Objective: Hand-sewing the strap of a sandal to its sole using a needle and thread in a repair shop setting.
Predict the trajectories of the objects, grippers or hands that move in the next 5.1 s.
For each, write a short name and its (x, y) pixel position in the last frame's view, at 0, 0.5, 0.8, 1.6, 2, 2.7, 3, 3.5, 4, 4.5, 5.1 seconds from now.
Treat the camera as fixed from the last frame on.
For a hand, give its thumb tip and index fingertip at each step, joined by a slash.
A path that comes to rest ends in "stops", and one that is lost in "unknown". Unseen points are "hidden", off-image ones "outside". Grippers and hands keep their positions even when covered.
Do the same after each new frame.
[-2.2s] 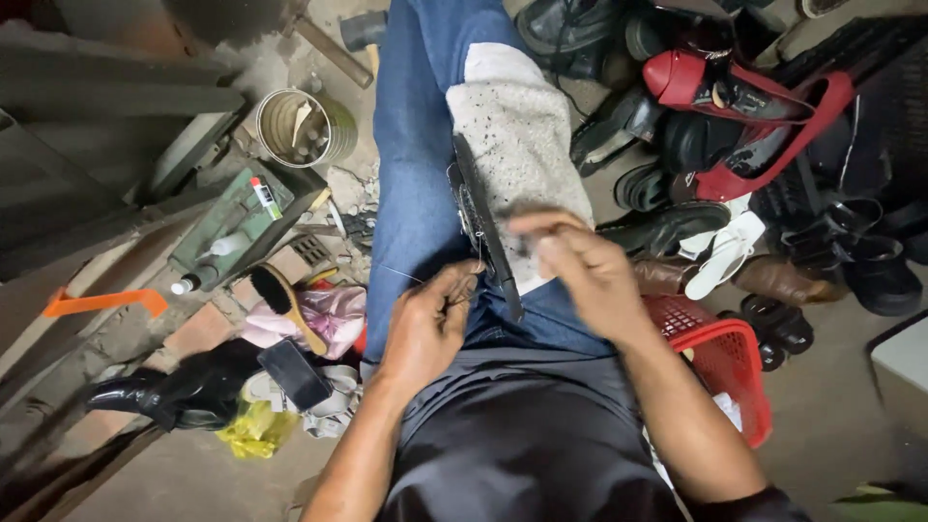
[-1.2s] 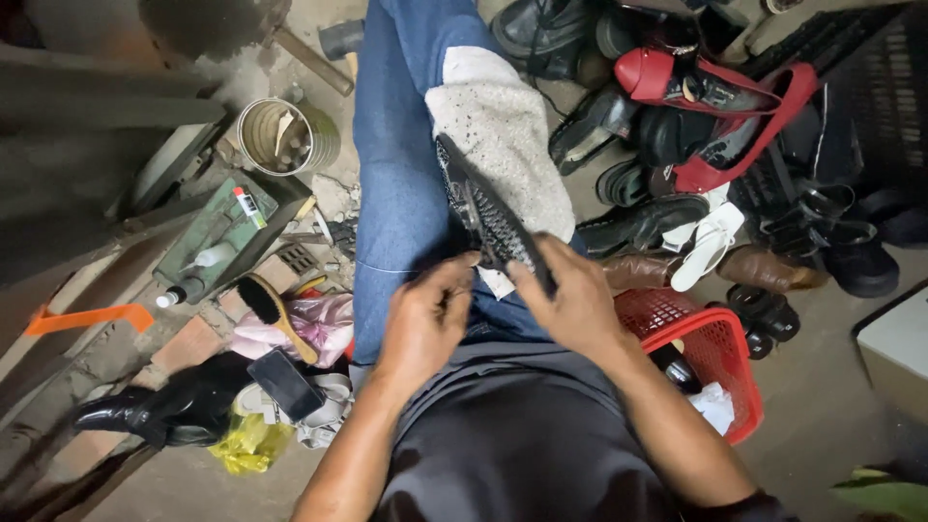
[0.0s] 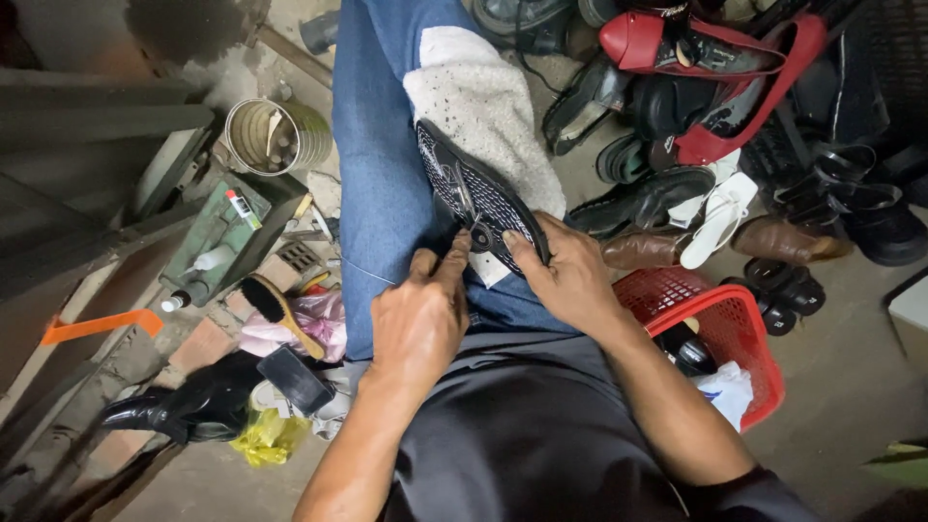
black sandal with white stitching: (480, 197) (469, 200) (466, 200) (426, 224) (429, 224) (429, 225) (442, 225) (459, 210) (471, 207) stops
sewing awl needle: (457, 258) (437, 252) (450, 250) (388, 260) (390, 258) (393, 259) (350, 291) (384, 261) (408, 280) (415, 283) (427, 292)
white sewing thread: (377, 276) (450, 246) (450, 239) (449, 222) (456, 227) (452, 225) (415, 282) (420, 278) (435, 255) (442, 254) (451, 255)
left hand: (450, 288)/(471, 244) (435, 253)/(466, 237) (445, 254)/(469, 235) (401, 238)/(413, 254) (408, 246)/(413, 256) (419, 251)/(415, 253) (377, 291)/(338, 315) (381, 276)/(389, 257) (417, 292)/(422, 260) (425, 294)/(430, 264) (441, 289)/(453, 264)
right hand: (509, 228)/(520, 249) (486, 245)/(500, 243) (481, 249)/(502, 250) (466, 236)/(461, 234) (476, 278)/(471, 285) (469, 244)/(445, 206) (478, 236)/(464, 200) (461, 275)/(470, 221) (492, 242)/(505, 254) stops

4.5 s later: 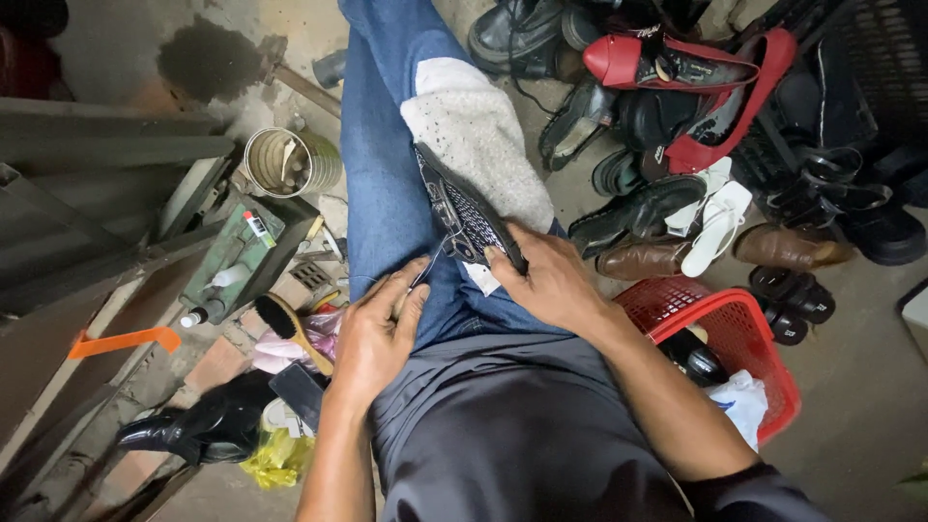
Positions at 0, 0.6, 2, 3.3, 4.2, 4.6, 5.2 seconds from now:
black sandal with white stitching: (467, 210) (469, 210) (468, 210) (436, 229) stops
sewing awl needle: (415, 280) (427, 288) (443, 261) (394, 263) (408, 265) (415, 253) (354, 302)
white sewing thread: (439, 252) (448, 252) (455, 240) (486, 275) (455, 235) (454, 230) (398, 265)
left hand: (424, 290)/(429, 263) (439, 285)/(450, 261) (439, 277)/(457, 256) (412, 255)/(424, 245) (423, 245)/(430, 244) (426, 250)/(421, 262) (388, 300)/(351, 324)
right hand: (486, 240)/(501, 257) (489, 240)/(501, 260) (490, 245)/(508, 259) (489, 245)/(473, 246) (466, 249)/(441, 241) (461, 230)/(449, 217) (476, 241)/(458, 246)

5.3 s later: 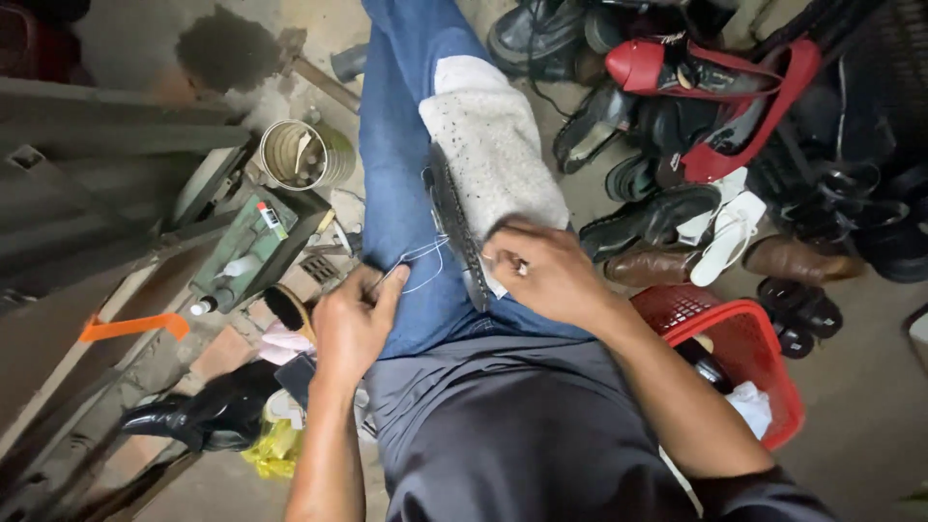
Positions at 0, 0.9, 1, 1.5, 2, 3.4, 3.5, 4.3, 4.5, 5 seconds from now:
black sandal with white stitching: (455, 228) (451, 225) (453, 226) (453, 226) (453, 226) (500, 198) (511, 187) (674, 238) (556, 201) (562, 190)
sewing awl needle: (380, 281) (398, 258) (384, 289) (339, 295) (317, 314) (450, 282) (437, 280) (412, 282) (393, 283) (319, 378)
white sewing thread: (423, 258) (435, 255) (435, 258) (406, 255) (389, 265) (474, 253) (482, 247) (496, 322) (468, 341) (517, 339)
left hand: (405, 275)/(382, 302) (419, 274)/(434, 268) (408, 308)/(421, 307) (360, 284)/(351, 272) (339, 296)/(346, 316) (465, 292)/(459, 265) (452, 293)/(447, 270) (436, 290)/(440, 277) (422, 295)/(423, 277) (352, 401)/(339, 350)
right hand: (494, 255)/(487, 261) (479, 300)/(477, 256) (516, 252)/(522, 238) (505, 238)/(499, 203) (536, 231)/(540, 277) (544, 243)/(560, 270) (571, 233)/(566, 271) (823, 375)/(763, 383) (632, 300)/(674, 278) (675, 261)/(656, 296)

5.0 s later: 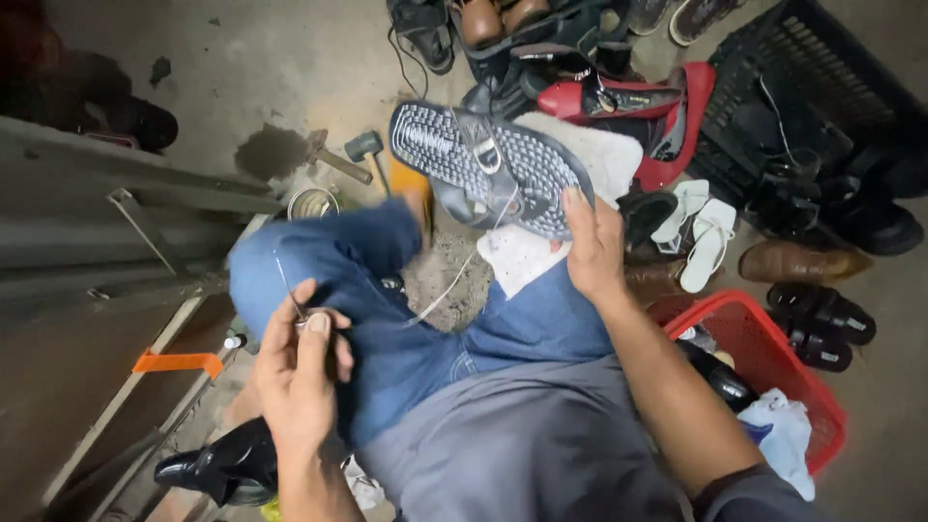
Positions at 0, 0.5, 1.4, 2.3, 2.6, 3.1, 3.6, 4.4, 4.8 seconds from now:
black sandal with white stitching: (490, 170) (496, 236) (431, 214) (457, 194) (459, 192) (451, 212) (438, 209) (408, 232) (415, 224)
sewing awl needle: (293, 300) (430, 270) (390, 254) (423, 228) (431, 224) (422, 237) (422, 229) (376, 249) (380, 248)
white sewing thread: (457, 276) (490, 257) hidden (444, 203) (448, 204) (441, 223) (436, 217) (428, 205) (428, 202)
left hand: (318, 318)/(311, 285) (422, 293)/(430, 263) (386, 271)/(397, 233) (417, 247)/(429, 209) (422, 241)/(435, 207) (407, 256)/(431, 228) (412, 236)/(438, 218) (387, 236)/(406, 226) (394, 232)/(414, 229)
right hand: (574, 196)/(573, 234) (560, 251)/(572, 279) (446, 233)/(454, 228) (482, 205)/(486, 240) (484, 204)/(489, 239) (462, 239)/(470, 214) (448, 232)/(453, 217) (444, 218)/(444, 223) (435, 200)/(420, 198)

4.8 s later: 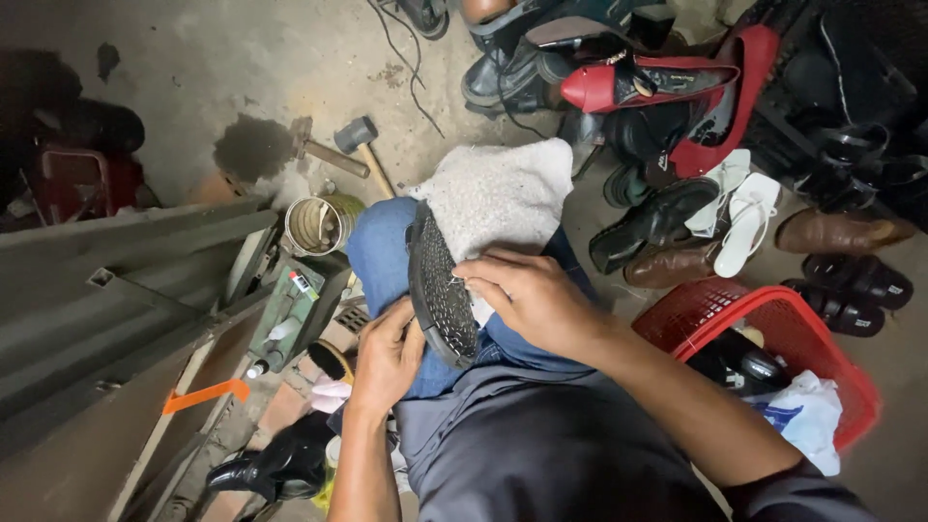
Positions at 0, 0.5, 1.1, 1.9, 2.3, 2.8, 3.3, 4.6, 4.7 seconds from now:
black sandal with white stitching: (441, 286) (420, 293) (431, 294) (479, 265) (471, 272) (477, 263) (457, 275) (479, 258) (479, 258)
sewing awl needle: (407, 326) (367, 355) (389, 350) (453, 337) (448, 338) (449, 327) (228, 433) (474, 325) (476, 322)
white sewing thread: (458, 281) (445, 292) (427, 318) (469, 309) (460, 315) (464, 292) (398, 325) (392, 335) (392, 334)
left hand: (421, 305)/(442, 298) (387, 353)/(376, 377) (410, 330)/(400, 323) (470, 334)/(474, 338) (452, 322)/(448, 358) (468, 318)/(471, 316) (240, 416)/(247, 441) (476, 328)/(492, 293) (477, 329)/(493, 293)
right hand: (466, 280)/(449, 277) (476, 290)/(460, 267) (427, 403)/(426, 309) (499, 315)/(511, 297) (494, 320)/(498, 298) (501, 312)/(505, 302) (610, 228)/(622, 269) (509, 331)/(559, 329) (512, 327)/(561, 330)

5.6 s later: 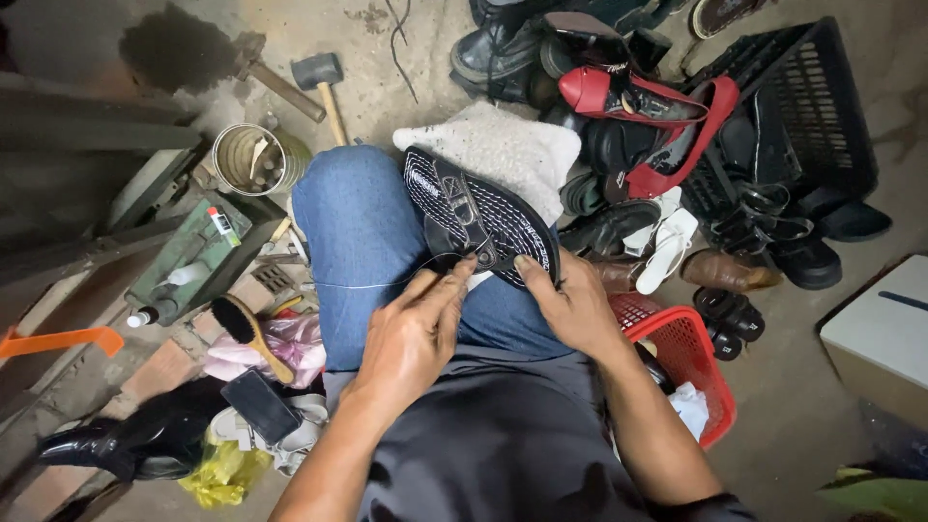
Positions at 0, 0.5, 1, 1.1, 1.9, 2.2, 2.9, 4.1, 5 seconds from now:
black sandal with white stitching: (478, 218) (476, 219) (458, 224) (460, 225) (395, 247) (408, 248) (403, 246) (453, 240) (462, 234)
sewing awl needle: (458, 278) (459, 275) (454, 271) (453, 268) (361, 290) (368, 288) (366, 288) (412, 294) (438, 285)
white sewing thread: (370, 286) (358, 283) (390, 278) (397, 277) (456, 266) (460, 255) (439, 258) (438, 266) (459, 267)
left hand: (463, 290)/(479, 267) (453, 289)/(475, 271) (446, 280)/(476, 259) (443, 273)/(477, 255) (387, 275)/(390, 265) (396, 276)/(403, 262) (386, 274)/(366, 299) (422, 305)/(420, 303) (427, 281)/(445, 278)
right hand: (523, 257)/(533, 282) (506, 264)/(523, 276) (474, 275)/(492, 267) (478, 274)/(494, 264) (499, 296)/(463, 300) (473, 259)/(455, 245) (452, 275)/(431, 225) (481, 291)/(483, 270) (493, 280)/(511, 302)

